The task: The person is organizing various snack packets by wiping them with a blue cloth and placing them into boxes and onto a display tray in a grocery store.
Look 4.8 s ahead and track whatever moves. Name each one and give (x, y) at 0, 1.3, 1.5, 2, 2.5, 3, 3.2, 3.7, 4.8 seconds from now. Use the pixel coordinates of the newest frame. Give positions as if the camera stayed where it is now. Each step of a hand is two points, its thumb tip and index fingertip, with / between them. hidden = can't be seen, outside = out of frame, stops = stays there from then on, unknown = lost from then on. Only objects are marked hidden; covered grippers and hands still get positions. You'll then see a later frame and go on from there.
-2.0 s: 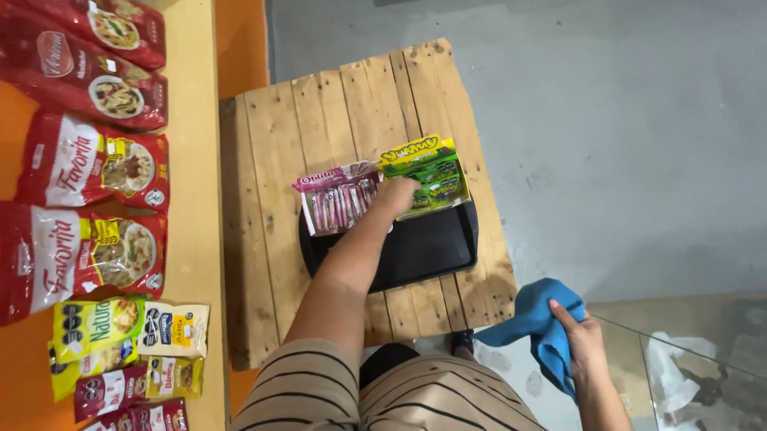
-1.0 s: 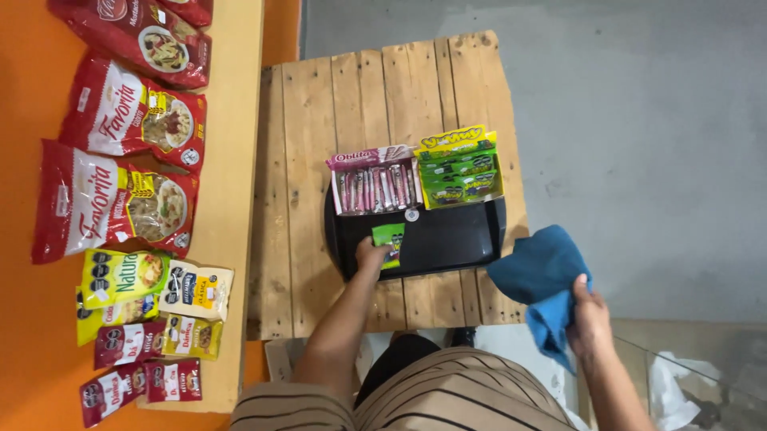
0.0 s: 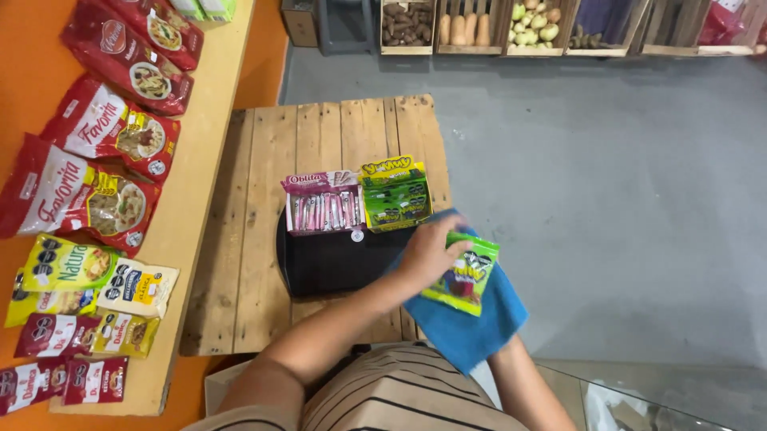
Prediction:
blue cloth: (470, 321) (498, 320) (495, 326) (489, 325) (427, 307) (371, 269) stops
green gummy packet: (465, 273) (400, 203) (408, 208) hidden hidden hidden hidden hidden hidden
yellow Yummy display box: (395, 195) (395, 195) (395, 195) (395, 195) (395, 195) (395, 195) (392, 195) (398, 190) outside
left hand: (475, 246)/(467, 220) (382, 212)/(395, 203) (401, 222)/(408, 215) (411, 215)/(414, 216) (313, 236)/(315, 231) (298, 357)/(298, 347) (296, 405)/(297, 391) (329, 308)/(325, 297) unknown
right hand: (489, 232)/(471, 243) (518, 318)/(520, 322) (516, 325)/(518, 329) (507, 325)/(509, 331) (436, 316)/(432, 308) (415, 223)/(412, 231) (397, 219)/(396, 218) (418, 219)/(419, 215) (242, 269)/(212, 248)

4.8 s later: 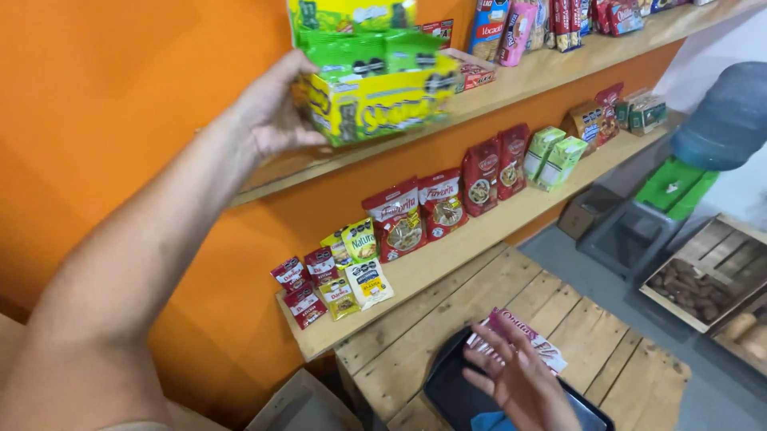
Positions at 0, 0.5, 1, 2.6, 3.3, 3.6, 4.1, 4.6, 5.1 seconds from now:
yellow Yummy display box: (374, 78) (354, 83) (354, 74) (357, 110) hidden hidden hidden hidden hidden
pink Oblita display box: (518, 344) (518, 344) (518, 344) (518, 344) (516, 368) (525, 376) (500, 376) (476, 368) (472, 360)
large bunch of pink wafer bars: hidden hidden hidden hidden (516, 346) (520, 350) (496, 349) (487, 337) (558, 410)
small bunch of pink wafer bars: hidden hidden hidden hidden (534, 382) (544, 381) (521, 378) (499, 366) (486, 360)
left hand: (317, 73)/(326, 72) (355, 133)/(290, 68) (340, 105)/(317, 82) (480, 274)/(480, 258) (485, 344)/(476, 342) (487, 369)/(481, 357) (463, 385)/(458, 366) (446, 377)/(435, 362) (445, 369)/(431, 356)

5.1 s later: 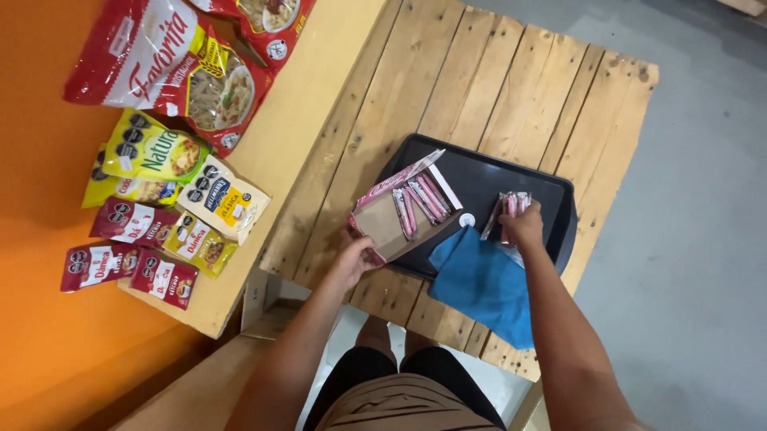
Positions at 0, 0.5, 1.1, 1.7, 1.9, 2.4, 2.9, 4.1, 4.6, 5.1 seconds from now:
blue cloth: (485, 287) (485, 287) (485, 287) (485, 287) (485, 287) (495, 286) (509, 353) (412, 286) (451, 301) (482, 340)
pink Oblita display box: (405, 211) (403, 215) (398, 206) (391, 203) (397, 200) (418, 189) (423, 187) (470, 194) (497, 191) (470, 181)
large bunch of pink wafer bars: (512, 215) (530, 216) stops
small bunch of pink wafer bars: (421, 205) (417, 197) (434, 199) (494, 205) (496, 196) (495, 232) stops
left hand: (378, 243)/(359, 225) (384, 245)/(355, 221) (377, 238)/(352, 218) (369, 243)/(345, 223) (368, 243)/(350, 223) (365, 243)/(353, 203) (368, 241)/(345, 185) (394, 239)/(354, 182) (417, 242)/(424, 222) (430, 278)/(436, 218)
right hand: (500, 218)/(528, 204) (397, 212)/(427, 177) (418, 221)/(433, 195) (471, 214)/(517, 195) (479, 212)/(524, 190) (512, 289)/(521, 280) (525, 308)/(532, 287) (396, 298)/(390, 254) (398, 249)/(437, 207) (422, 263)/(487, 215)

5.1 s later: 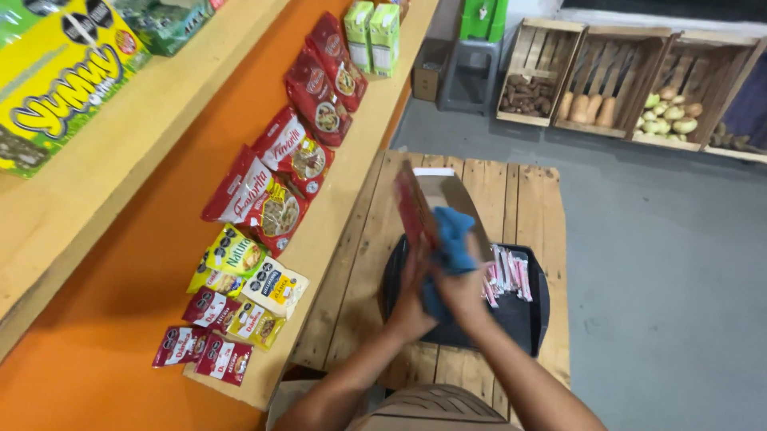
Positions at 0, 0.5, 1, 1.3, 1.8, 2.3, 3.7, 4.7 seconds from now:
blue cloth: (449, 249) (542, 227) (483, 214) (528, 208) (512, 231) (470, 292) (556, 337) (539, 324)
pink Oblita display box: (437, 215) (462, 270) (463, 221) (451, 231) (444, 214) (447, 191) (399, 283) (402, 296)
left hand: (426, 266)/(422, 233) (406, 265)/(414, 262) (424, 237)/(425, 264) (414, 235)/(424, 265) (386, 223)/(394, 229) (460, 261)/(454, 242) (362, 287)/(346, 274) (366, 320)/(364, 314)
right hand: (420, 258)/(449, 223) (502, 218)/(522, 198) (447, 259)/(483, 229) (499, 220)/(512, 198) (479, 257)/(492, 238) (483, 276)/(449, 282) (541, 319)/(559, 316) (466, 281)/(473, 278)

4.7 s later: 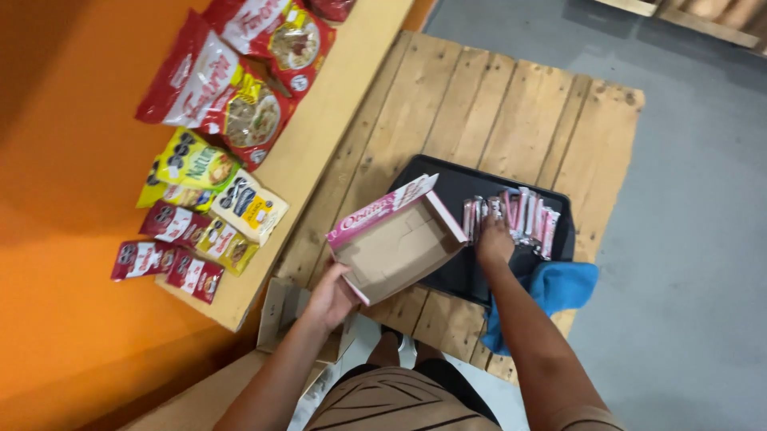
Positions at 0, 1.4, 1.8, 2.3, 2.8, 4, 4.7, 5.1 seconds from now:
pink Oblita display box: (397, 243) (378, 249) (368, 250) (376, 254) (374, 252) (380, 252) (382, 247) (375, 246)
pink wafer bar: (494, 211) (413, 215) (397, 221) (406, 221) (405, 225) hidden hidden hidden
pink wafer bar: hidden (468, 219) (474, 213) (432, 219) (400, 233) hidden hidden hidden
left hand: (349, 266)/(350, 255) (345, 281)/(339, 259) (332, 289)/(328, 268) (343, 291)/(341, 270) (341, 290)/(350, 275) (349, 289)/(340, 267) (349, 286)/(340, 265) (341, 286)/(338, 264)
right hand: (479, 228)/(488, 225) (421, 240)/(422, 241) (471, 227)/(482, 217) (427, 246)/(433, 231) (428, 225)/(425, 215) (411, 236)/(416, 228) (397, 242)/(406, 228) (415, 222)/(412, 217)

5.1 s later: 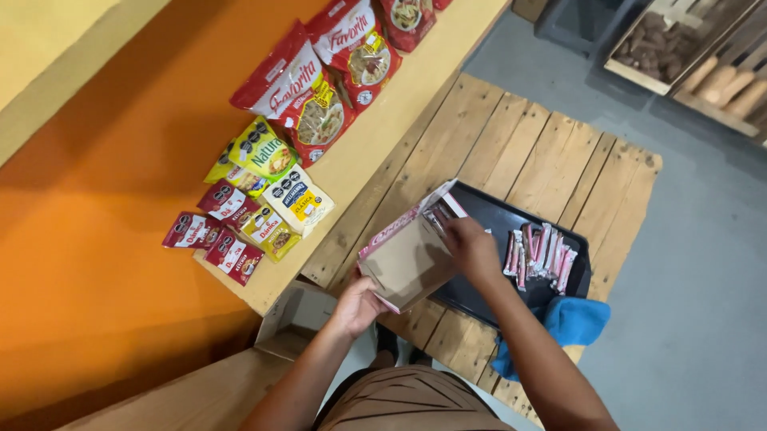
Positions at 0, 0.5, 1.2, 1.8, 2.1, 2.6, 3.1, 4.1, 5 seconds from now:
pink Oblita display box: (413, 251) (402, 249) (424, 243) (419, 244) (436, 244) (441, 247) (410, 241) (406, 232) (433, 240)
pink wafer bar: hidden (435, 221) (456, 217) (450, 221) (467, 222) (454, 218) (441, 213) (434, 205) hidden
pink wafer bar: hidden (429, 226) (438, 226) (446, 225) (461, 228) (448, 223) (436, 219) (428, 211) hidden
pink wafer bar: (491, 249) (491, 241) (445, 232) (435, 234) (451, 236) hidden hidden hidden hidden
pink wafer bar: hidden hidden (533, 240) (529, 241) (506, 231) (455, 228) (426, 231) (417, 221) hidden
pink wafer bar: hidden hidden hidden (503, 250) (503, 250) (503, 250) (503, 250) (493, 232) (431, 234)
left hand: (378, 284)/(375, 264) (367, 287)/(365, 260) (389, 275)/(394, 260) (386, 281)/(385, 261) (398, 276)/(404, 262) (402, 278)/(409, 264) (377, 282)/(374, 260) (376, 269)/(372, 250) (399, 275)/(405, 268)
right hand: (454, 234)/(452, 230) (491, 241)/(495, 249) (465, 235)/(471, 235) (515, 268)/(527, 264) (505, 252)/(511, 245) (460, 243)/(465, 235) (505, 259)/(512, 260) (496, 223)/(500, 227) (435, 249)/(443, 241)

